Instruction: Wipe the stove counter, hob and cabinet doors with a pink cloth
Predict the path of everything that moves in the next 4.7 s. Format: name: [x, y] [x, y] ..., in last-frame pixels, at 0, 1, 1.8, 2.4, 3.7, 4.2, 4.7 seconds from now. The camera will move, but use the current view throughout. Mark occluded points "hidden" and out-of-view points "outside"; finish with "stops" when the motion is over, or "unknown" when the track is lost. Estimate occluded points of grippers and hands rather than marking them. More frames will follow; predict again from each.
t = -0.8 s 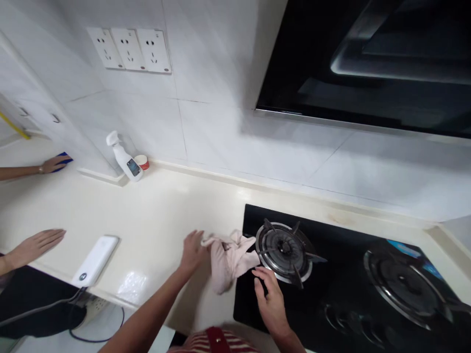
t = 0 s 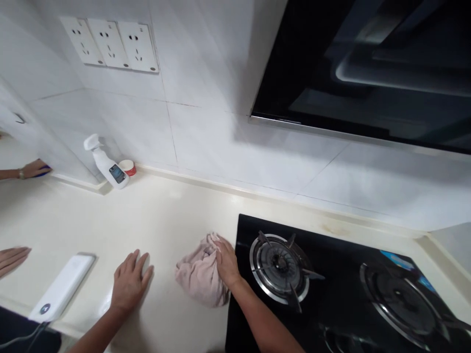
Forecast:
pink cloth: [202, 274] hidden [268, 220] [225, 226] [217, 236] [228, 228] [223, 228]

